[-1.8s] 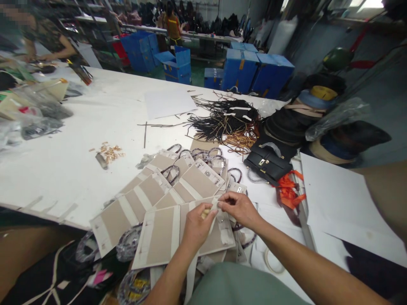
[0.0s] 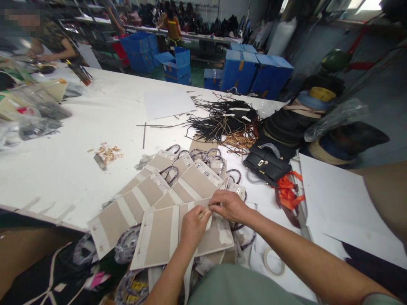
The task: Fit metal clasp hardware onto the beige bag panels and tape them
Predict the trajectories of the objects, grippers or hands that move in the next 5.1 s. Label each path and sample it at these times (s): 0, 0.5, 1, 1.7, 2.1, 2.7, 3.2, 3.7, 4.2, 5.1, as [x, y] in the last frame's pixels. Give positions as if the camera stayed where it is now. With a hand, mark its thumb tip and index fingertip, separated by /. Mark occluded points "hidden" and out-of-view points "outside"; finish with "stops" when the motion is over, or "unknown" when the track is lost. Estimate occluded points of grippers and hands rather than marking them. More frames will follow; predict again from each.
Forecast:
strip of masking tape: [207, 219] [207, 217] [204, 222] [206, 227] [206, 233] [211, 227] [203, 211] [204, 217] [204, 222] [196, 244]
beige striped bag panel: [192, 186] [192, 186] [192, 186] [192, 186] [192, 186] [192, 186] [192, 186] [192, 186] [193, 186] [191, 194]
left hand: [210, 210]/[208, 216] [210, 215]/[212, 217] [205, 211]/[208, 215] [208, 215]/[209, 218] [208, 227]/[207, 221] [212, 219]/[209, 226] [204, 211]/[206, 213] [204, 209]/[205, 213] [204, 214]/[205, 215] [201, 205]/[200, 211]
right hand: [212, 208]/[209, 207] [216, 194]/[216, 197] [207, 172]/[208, 174] [207, 174]/[209, 170] [217, 183]/[213, 170] [214, 206]/[210, 200] [210, 202]/[209, 203] [198, 165]/[198, 166] [198, 167]/[201, 167] [202, 204]/[200, 206]

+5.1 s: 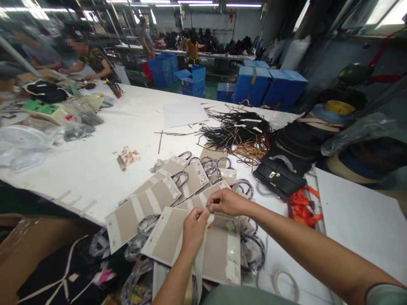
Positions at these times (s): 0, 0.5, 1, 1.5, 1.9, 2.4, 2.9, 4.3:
strip of masking tape: [202, 247] [197, 249] [192, 256] [197, 256] [197, 259] [194, 266] [199, 263] [200, 222]
left hand: [209, 209]/[208, 215] [206, 208]/[207, 214] [202, 208]/[205, 213] [206, 215]/[209, 218] [206, 215]/[209, 218] [202, 222]/[203, 219] [209, 218]/[208, 214] [204, 215]/[206, 222]
right hand: [210, 209]/[208, 210] [210, 201]/[203, 194] [207, 200]/[209, 200] [202, 179]/[203, 182] [202, 180]/[207, 176] [203, 184]/[206, 177] [212, 214]/[209, 216] [196, 169]/[197, 171]

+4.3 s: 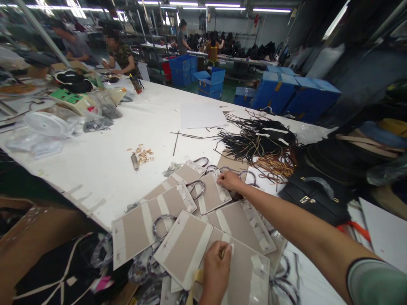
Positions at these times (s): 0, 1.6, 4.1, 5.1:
strip of masking tape: [224, 252] outside outside [223, 243]
left hand: [230, 244]/[231, 252] outside outside [226, 241]/[227, 237]

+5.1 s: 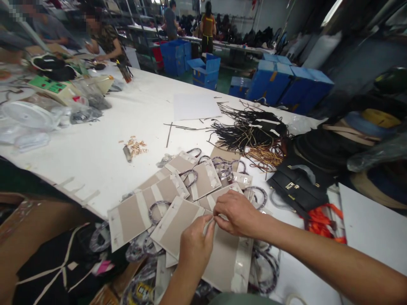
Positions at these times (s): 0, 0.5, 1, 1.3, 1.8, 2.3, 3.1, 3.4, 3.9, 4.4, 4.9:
strip of masking tape: [209, 224] [215, 225] [216, 230] [216, 229] [211, 226] [238, 267] [261, 264] [259, 263] [258, 246] [249, 241] [250, 242]
beige bag panel with clasp: [242, 180] [242, 180] [242, 180] [242, 180] [242, 180] [242, 180] [242, 180] [242, 180] [242, 180] [242, 180] [253, 221]
left hand: [212, 222]/[214, 219] [217, 222]/[219, 228] [218, 228]/[220, 231] [218, 225]/[220, 229] [218, 221]/[217, 222] [250, 266]/[232, 244] [267, 271]/[257, 271] [263, 266]/[262, 259] [258, 246]/[258, 243] [255, 240]/[255, 243] [258, 241]/[256, 244]
right hand: [217, 218]/[217, 218] [206, 164]/[206, 167] [206, 166]/[204, 167] [206, 166]/[203, 161] [228, 161]/[226, 162] [256, 222]/[252, 217] [270, 263]/[264, 254] [271, 264]/[266, 262] [267, 244]/[264, 247] [269, 211]/[265, 212] [267, 211]/[267, 207]

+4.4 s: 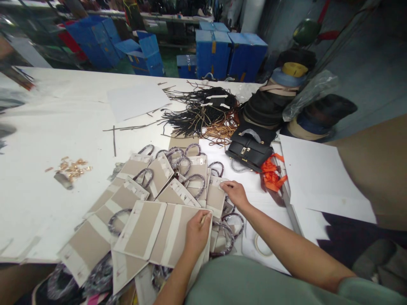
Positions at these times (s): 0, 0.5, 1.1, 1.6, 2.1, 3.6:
strip of masking tape: [206, 218] [206, 219] [211, 229] [211, 230] [217, 224] [213, 229]
beige bag panel with clasp: [216, 197] [217, 197] [224, 204] [227, 206] [231, 197] [226, 206]
left hand: [210, 215]/[212, 217] [211, 215]/[212, 217] [217, 228]/[215, 224] [218, 226]/[216, 229] [222, 222]/[219, 226] [215, 227]/[211, 218]
right hand: [222, 184]/[221, 185] [223, 184]/[224, 180] [235, 192]/[233, 188] [240, 198]/[240, 194] [226, 221]/[222, 222] [226, 183]/[222, 181]

